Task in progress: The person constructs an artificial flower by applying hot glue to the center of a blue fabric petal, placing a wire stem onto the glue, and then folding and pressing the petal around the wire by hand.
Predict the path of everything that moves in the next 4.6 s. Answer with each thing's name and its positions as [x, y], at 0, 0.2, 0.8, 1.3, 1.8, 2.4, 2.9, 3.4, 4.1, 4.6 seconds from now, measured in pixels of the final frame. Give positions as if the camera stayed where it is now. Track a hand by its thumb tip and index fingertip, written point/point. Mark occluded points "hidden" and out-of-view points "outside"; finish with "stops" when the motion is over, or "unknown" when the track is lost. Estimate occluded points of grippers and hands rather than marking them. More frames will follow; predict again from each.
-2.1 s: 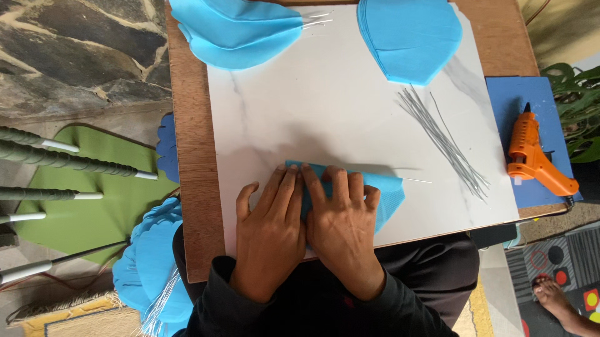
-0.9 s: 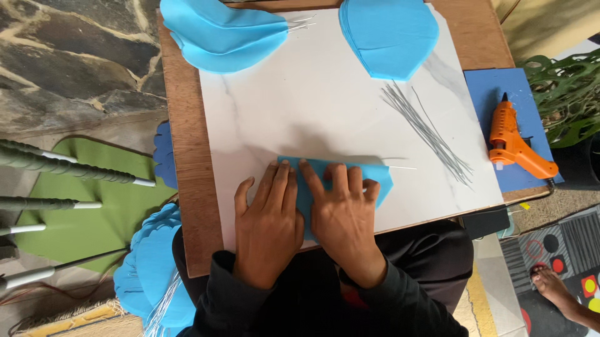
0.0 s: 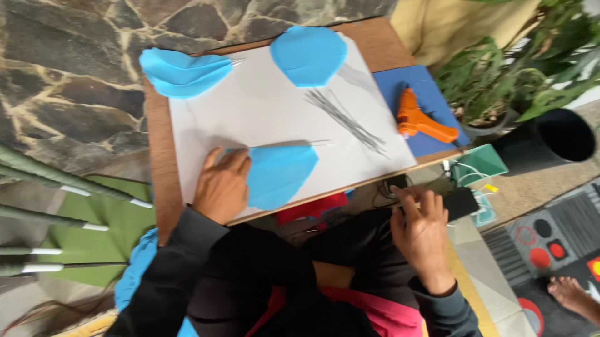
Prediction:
blue fabric petal: [274, 173] [273, 175] [262, 174] [251, 161] [248, 153] [261, 164] [265, 172] [274, 176] [271, 174] [268, 174]
orange hot glue gun: [416, 120] [416, 120] [416, 120] [416, 120] [416, 120] [416, 120] [412, 119] [416, 116] [443, 106] [426, 109]
left hand: [244, 184]/[251, 162] [241, 182]/[253, 156] [253, 186]/[249, 159] [243, 180]/[236, 154] [228, 164]/[234, 152] [242, 180]/[245, 160] [236, 169]/[238, 145] [263, 158]/[264, 146] [256, 147]/[261, 141] [249, 156]/[255, 141]
right hand: [398, 212]/[394, 190] [437, 208]/[436, 186] [278, 185]/[264, 170] [254, 174]/[232, 146] [246, 155]/[237, 142] [282, 150]/[262, 128] [433, 143]/[421, 107] [429, 139]/[428, 100] [433, 128]/[437, 113] [432, 126]/[440, 92]

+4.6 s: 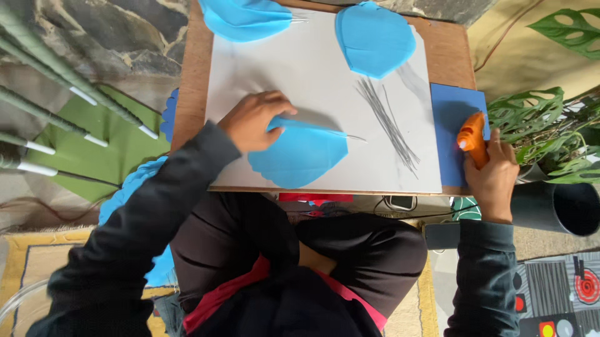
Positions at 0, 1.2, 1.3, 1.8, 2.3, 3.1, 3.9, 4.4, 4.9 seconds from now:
thin wire stem: [354, 137] [349, 150] [349, 150] hidden hidden hidden [340, 151] [331, 145] [334, 148]
left hand: [283, 127]/[294, 113] [286, 143]/[306, 132] [287, 142]/[307, 133] [295, 147]/[305, 137] [305, 161]/[314, 139] [305, 162]/[314, 139] [310, 122]/[317, 116] [299, 135]/[304, 126] [304, 136]/[311, 120]
right hand: [472, 159]/[497, 128] [353, 150]/[352, 146] [356, 148]/[353, 144] [350, 154]/[328, 138] [344, 149]/[322, 133] [364, 162]/[337, 146] [360, 159]/[356, 155] [362, 157]/[356, 155] [463, 158]/[490, 137]

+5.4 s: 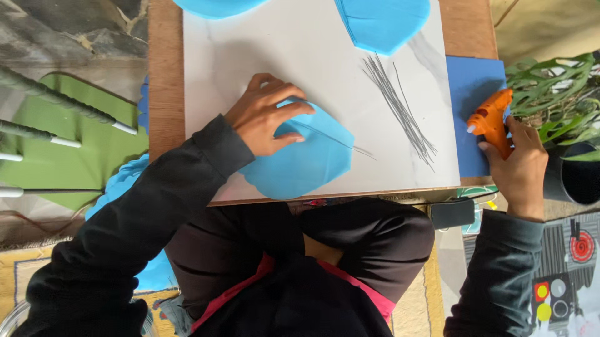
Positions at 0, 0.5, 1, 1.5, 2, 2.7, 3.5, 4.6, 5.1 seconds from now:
orange hot glue gun: [493, 120] [550, 152] [367, 152] [349, 144] [349, 142] [350, 142] [352, 140] [367, 148] [372, 152]
left hand: [303, 137]/[310, 111] [302, 141]/[305, 109] [301, 143]/[302, 106] stops
right hand: [482, 144]/[509, 117] [555, 181]/[550, 127] [353, 173]/[363, 155] [336, 164]/[355, 153] [336, 162]/[356, 141] [337, 161]/[358, 148] [338, 160]/[360, 153] [354, 165]/[381, 169] [359, 170]/[385, 175]

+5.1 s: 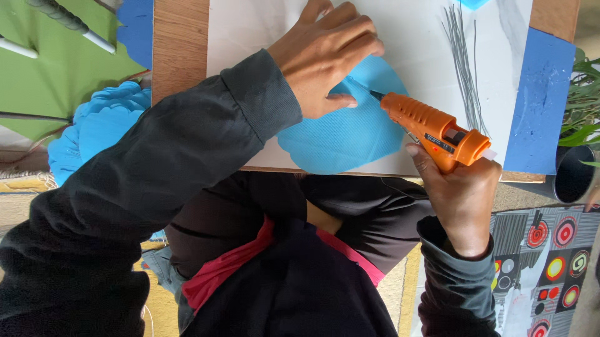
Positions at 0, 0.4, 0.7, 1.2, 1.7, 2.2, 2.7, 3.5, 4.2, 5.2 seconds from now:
orange hot glue gun: [435, 130] [441, 135] [443, 140] [451, 146] [455, 151] [459, 155] [457, 152] [463, 162] [468, 165] [564, 148]
right hand: [412, 149]/[443, 160] [418, 152]/[452, 175] [420, 155]/[451, 173] [426, 161]/[458, 163] [431, 164]/[461, 185] [434, 168]/[466, 171] [432, 166]/[462, 177] [439, 174]/[473, 186] [442, 176]/[473, 190] [557, 168]/[582, 153]

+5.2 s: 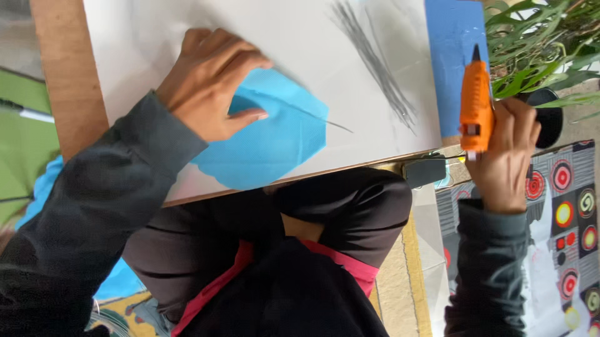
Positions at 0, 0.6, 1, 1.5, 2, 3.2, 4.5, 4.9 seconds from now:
blue fabric petal: [265, 131] [265, 133] [260, 140] [265, 139] [266, 140] [255, 123] [259, 119] [266, 120]
orange hot glue gun: [476, 105] [457, 86] stops
thin wire stem: [305, 113] [305, 113] [305, 113] [331, 121] [331, 120] [348, 122] [332, 117] [345, 117]
left hand: [264, 116]/[264, 66] [262, 118]/[264, 73] [263, 110]/[266, 75] [259, 98]/[264, 85] [251, 95]/[263, 98] [280, 142]/[276, 99] [278, 144]/[283, 101] [283, 139]/[291, 100]
right hand: [480, 124]/[493, 105] [467, 112]/[482, 64] [305, 121]/[305, 90] [338, 118]/[337, 102] [339, 117]/[340, 104] [300, 130]/[285, 97] [340, 105]/[345, 111] [317, 126]/[301, 106]

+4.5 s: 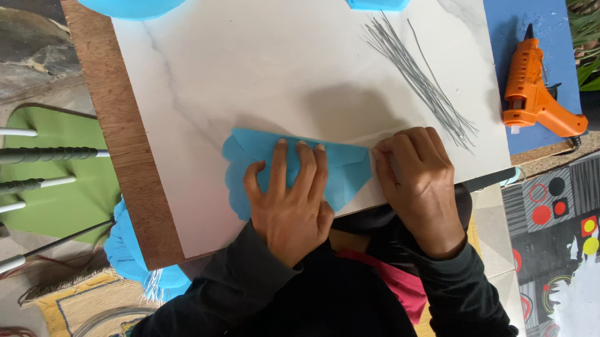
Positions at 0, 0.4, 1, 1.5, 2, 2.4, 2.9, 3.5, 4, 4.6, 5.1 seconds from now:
thin wire stem: [372, 148] [390, 149] stops
left hand: [314, 194]/[317, 149] [318, 190]/[324, 147] [316, 195]/[327, 147] [321, 196]/[332, 149] [323, 197]/[337, 150] [325, 193]/[322, 151] [323, 193]/[312, 148] [327, 192]/[300, 147] [324, 193]/[320, 146] [320, 198]/[329, 151] [323, 197]/[321, 149]
right hand: [379, 146]/[385, 153] [355, 174]/[336, 154] [357, 191]/[341, 152] [362, 189]/[350, 151] [364, 186]/[355, 152] [363, 185]/[361, 149] [361, 187]/[361, 151] [363, 190]/[360, 153] [362, 186]/[363, 151] [369, 188]/[369, 150] [380, 188]/[369, 159]

